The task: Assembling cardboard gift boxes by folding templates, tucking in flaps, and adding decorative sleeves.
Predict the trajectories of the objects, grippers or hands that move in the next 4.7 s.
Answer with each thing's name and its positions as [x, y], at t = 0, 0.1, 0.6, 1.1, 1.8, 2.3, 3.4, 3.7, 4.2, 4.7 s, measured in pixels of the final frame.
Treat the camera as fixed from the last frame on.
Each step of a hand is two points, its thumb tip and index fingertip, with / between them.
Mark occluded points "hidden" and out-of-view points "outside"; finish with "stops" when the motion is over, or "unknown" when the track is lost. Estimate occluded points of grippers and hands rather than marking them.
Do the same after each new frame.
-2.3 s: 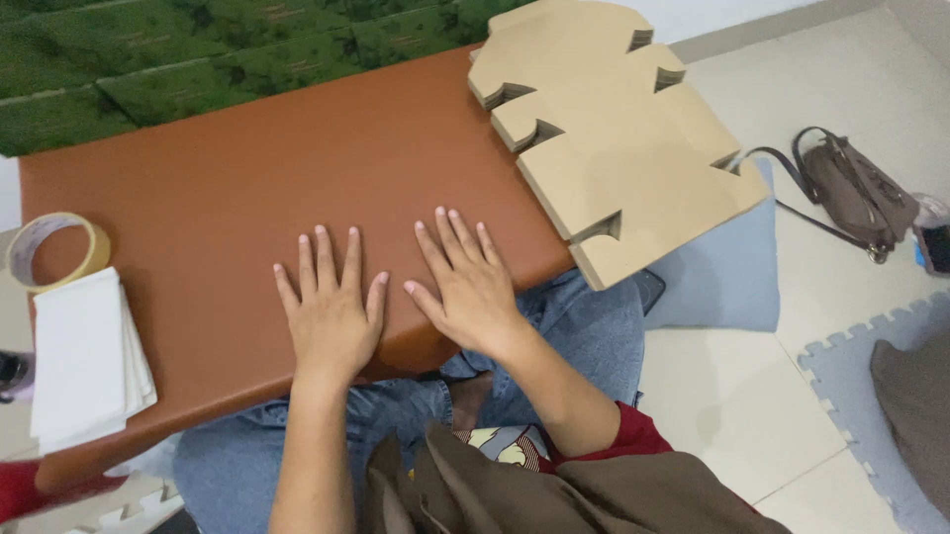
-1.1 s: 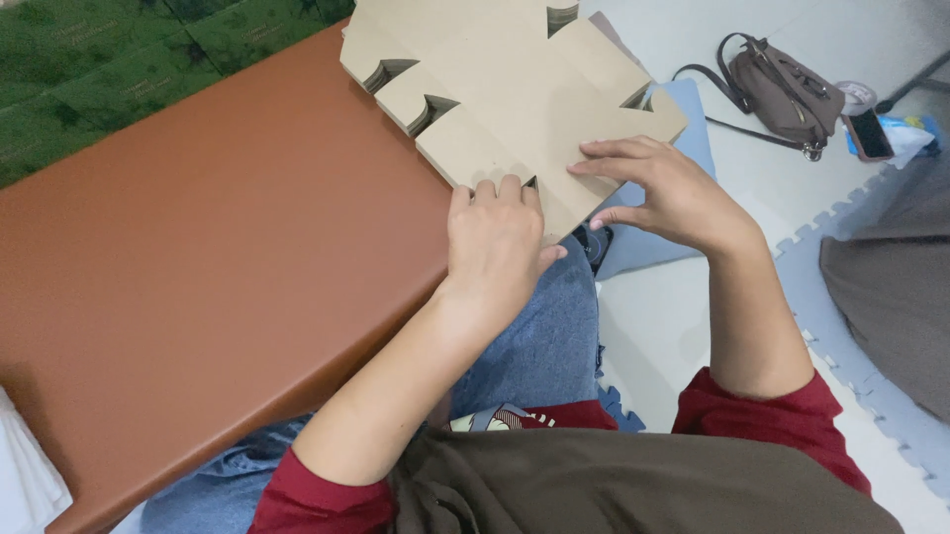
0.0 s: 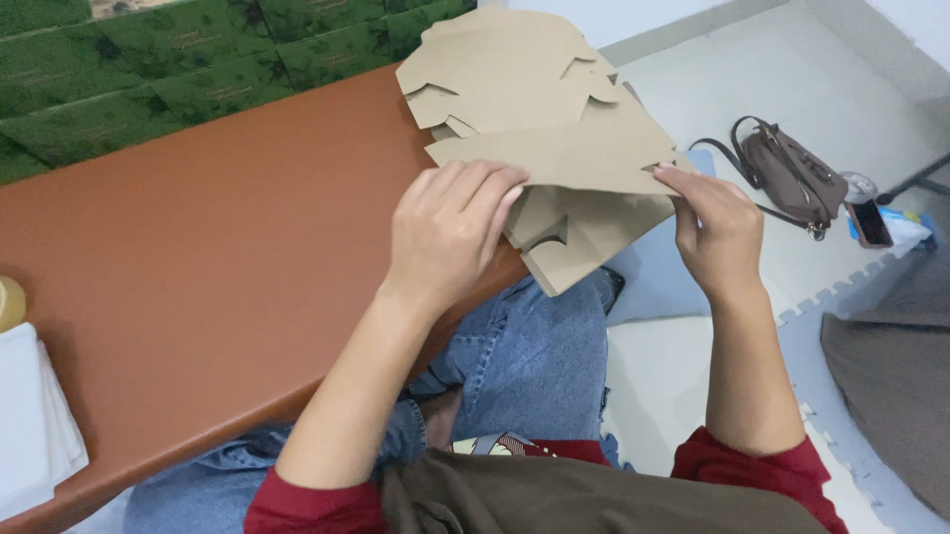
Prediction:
brown cardboard box template with green floral print: [531, 119] [509, 125] [264, 273] [259, 262] [236, 263] [233, 261] [259, 263] [272, 297] [279, 286] [267, 285]
left hand: [519, 195]/[522, 177] [462, 233]/[473, 210] [193, 463]/[222, 423] [185, 362]/[175, 365] [178, 350]/[175, 309] [259, 352]/[204, 299] [259, 407]/[211, 341] [182, 473]/[217, 388] [178, 354]/[106, 327] [186, 348]/[143, 332]
right hand: [674, 189]/[655, 175] [656, 206]/[634, 196] [424, 329]/[401, 326] [391, 272]/[388, 242] [264, 402]/[256, 326] [259, 408]/[242, 320] [396, 342]/[386, 257] [442, 311]/[408, 294] [397, 252]/[409, 205] [331, 275]/[327, 228]

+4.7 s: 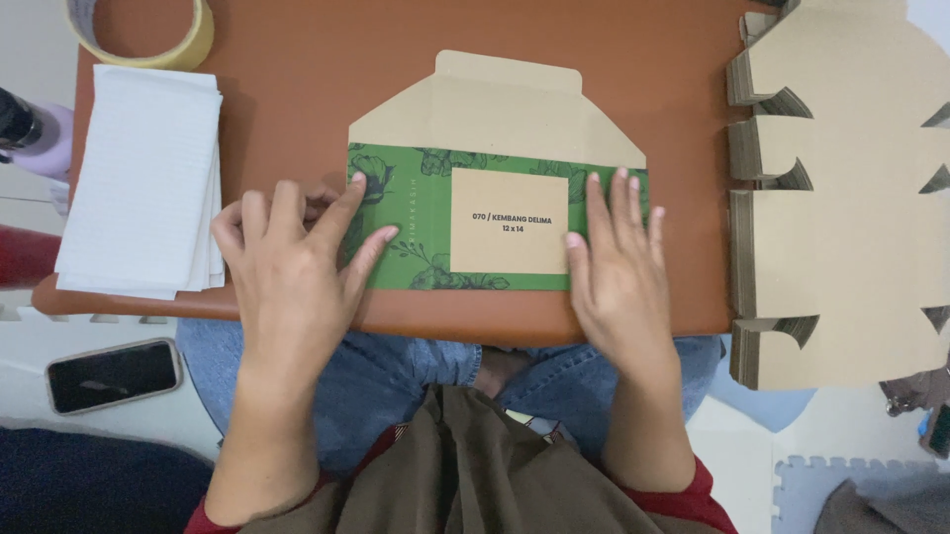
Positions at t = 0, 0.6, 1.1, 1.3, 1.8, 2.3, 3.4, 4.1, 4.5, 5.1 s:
brown cardboard box template with green floral print: [502, 205] [498, 204] [500, 207] [504, 208] [510, 205] [498, 243] [493, 231] [489, 223] [496, 223] [498, 220]
left hand: [391, 228]/[357, 181] [332, 233]/[350, 176] [359, 233]/[350, 178] [403, 260]/[352, 179] [396, 252]/[362, 187] [428, 233]/[380, 169] [518, 298]/[541, 226] [518, 297]/[542, 224] [520, 296]/[545, 226] [583, 365]/[614, 329]
right hand: [573, 237]/[594, 178] [357, 240]/[369, 162] [563, 263]/[592, 196] [611, 248]/[627, 187] [611, 260]/[632, 204] [568, 349]/[586, 322] [566, 313]/[616, 226] [538, 185]/[562, 115] [591, 288]/[606, 218] [625, 235]/[640, 217]

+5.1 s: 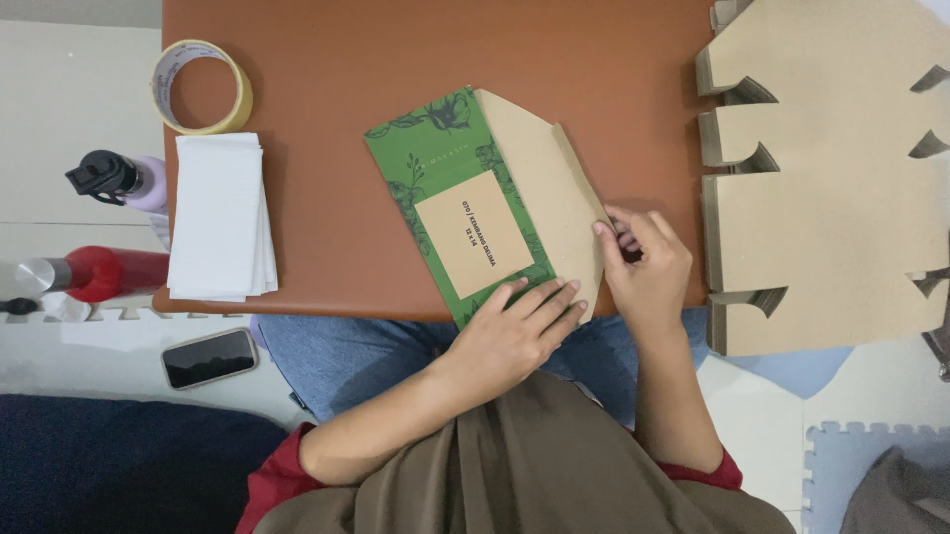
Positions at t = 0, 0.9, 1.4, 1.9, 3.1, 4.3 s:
brown cardboard box template with green floral print: [482, 223] [546, 175] [503, 187] [478, 190] [431, 193] [437, 196]
left hand: [560, 338]/[582, 308] [610, 308]/[613, 284] [426, 298]/[402, 254] [416, 288]/[397, 251] [414, 279]/[414, 230] [417, 282]/[408, 224]
right hand: [594, 226]/[606, 210] [649, 205]/[657, 194] [651, 204]/[658, 194] [656, 194]/[657, 187] [490, 234]/[485, 181] [500, 323]/[514, 261]

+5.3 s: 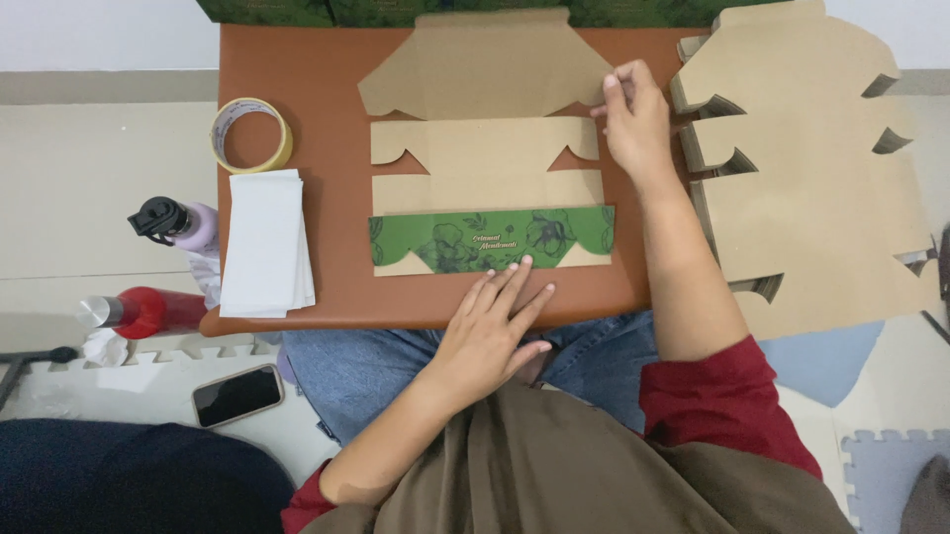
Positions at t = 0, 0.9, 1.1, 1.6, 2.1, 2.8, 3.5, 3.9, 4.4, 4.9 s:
brown cardboard box template with green floral print: [487, 166] [498, 145] [495, 156] [498, 161] [497, 160] [496, 159] [502, 151] stops
left hand: [549, 346]/[552, 285] [437, 239]/[456, 219] [441, 281]/[461, 273] [515, 312]/[524, 285] [541, 315]/[547, 275] [470, 311]/[468, 290] [470, 304]/[476, 282] [459, 268]/[425, 233] [461, 272]/[389, 229] [462, 277]/[468, 235]
right hand: [612, 77]/[610, 89] [629, 217]/[621, 208] [635, 252]/[619, 246] [632, 289]/[614, 276] [564, 314]/[543, 293] [547, 283]/[542, 265] [543, 284]/[541, 269] [542, 281]/[541, 272] [547, 288]/[619, 229] [543, 288]/[592, 231]

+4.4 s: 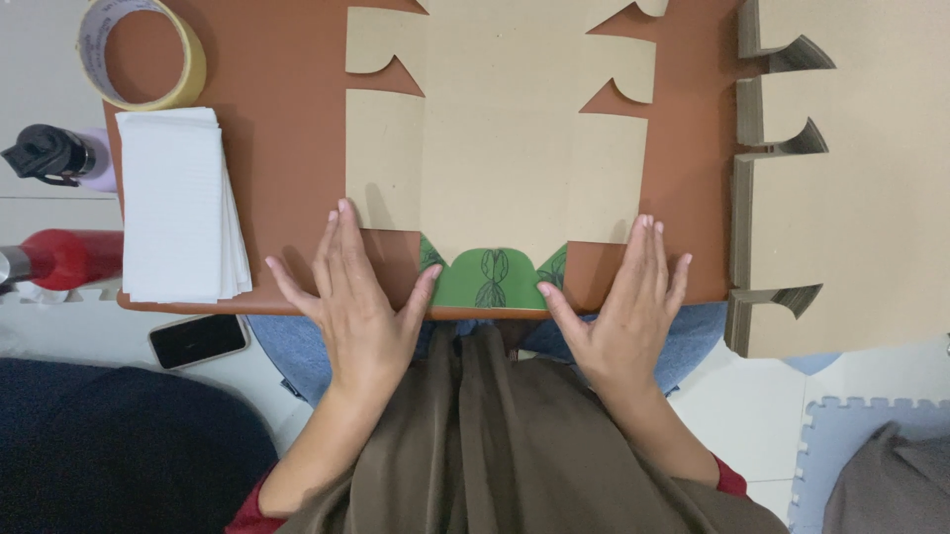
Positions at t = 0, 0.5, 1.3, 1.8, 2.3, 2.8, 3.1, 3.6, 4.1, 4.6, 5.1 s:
brown cardboard box template with green floral print: [500, 108] [500, 107] [502, 109] [497, 109] [496, 158] [495, 164] [497, 167] [499, 165] stops
left hand: [438, 262]/[343, 210] [439, 269]/[448, 224] [446, 273]/[482, 208] [451, 125]/[473, 113] [452, 199]/[456, 149] [448, 210]/[418, 162] [447, 216]/[423, 151] [454, 219]/[449, 153] [444, 125]/[477, 86] [454, 115]/[393, 45] [456, 118]/[414, 48]
right hand: [542, 286]/[641, 224] [537, 284]/[607, 224] [536, 284]/[532, 217] [560, 168]/[509, 130] [543, 215]/[541, 162] [542, 219]/[589, 155] [543, 218]/[581, 151] [545, 217]/[558, 146] [557, 122]/[533, 101] [540, 108]/[574, 56] [541, 109]/[573, 55]

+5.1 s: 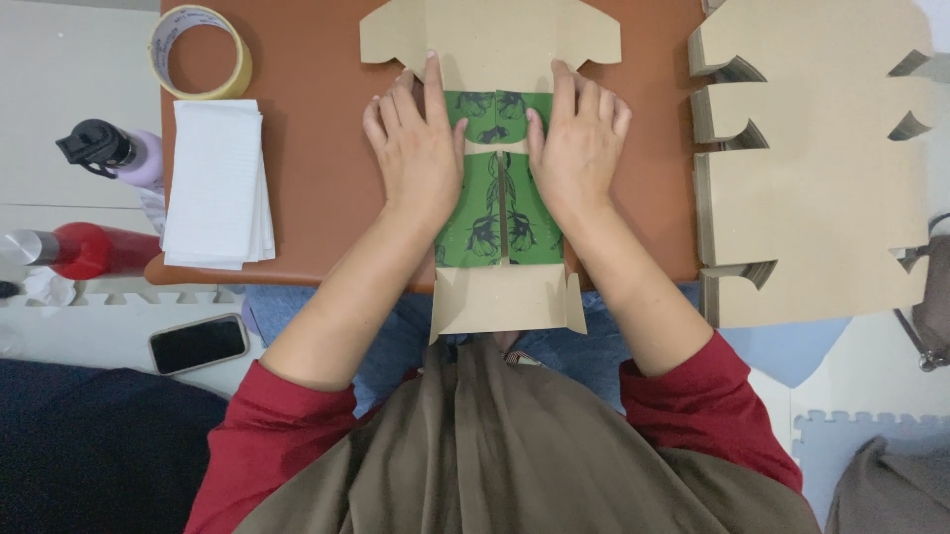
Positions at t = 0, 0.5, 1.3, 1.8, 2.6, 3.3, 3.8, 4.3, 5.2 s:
left hand: [461, 120]/[430, 56] [448, 126]/[460, 59] [456, 18]/[454, 10] [457, 14]/outside [443, 14]/outside [427, 46]/[418, 24] [336, 109]/[339, 119] [465, 226]/[455, 179] [537, 209]/[544, 219]
right hand: [533, 110]/[559, 63] [538, 116]/[538, 70] [548, 22]/[519, 7] [543, 6]/outside [471, 2]/outside [507, 329]/[517, 281] [606, 262]/[612, 262] [665, 237]/[651, 224] [637, 225]/[632, 217]

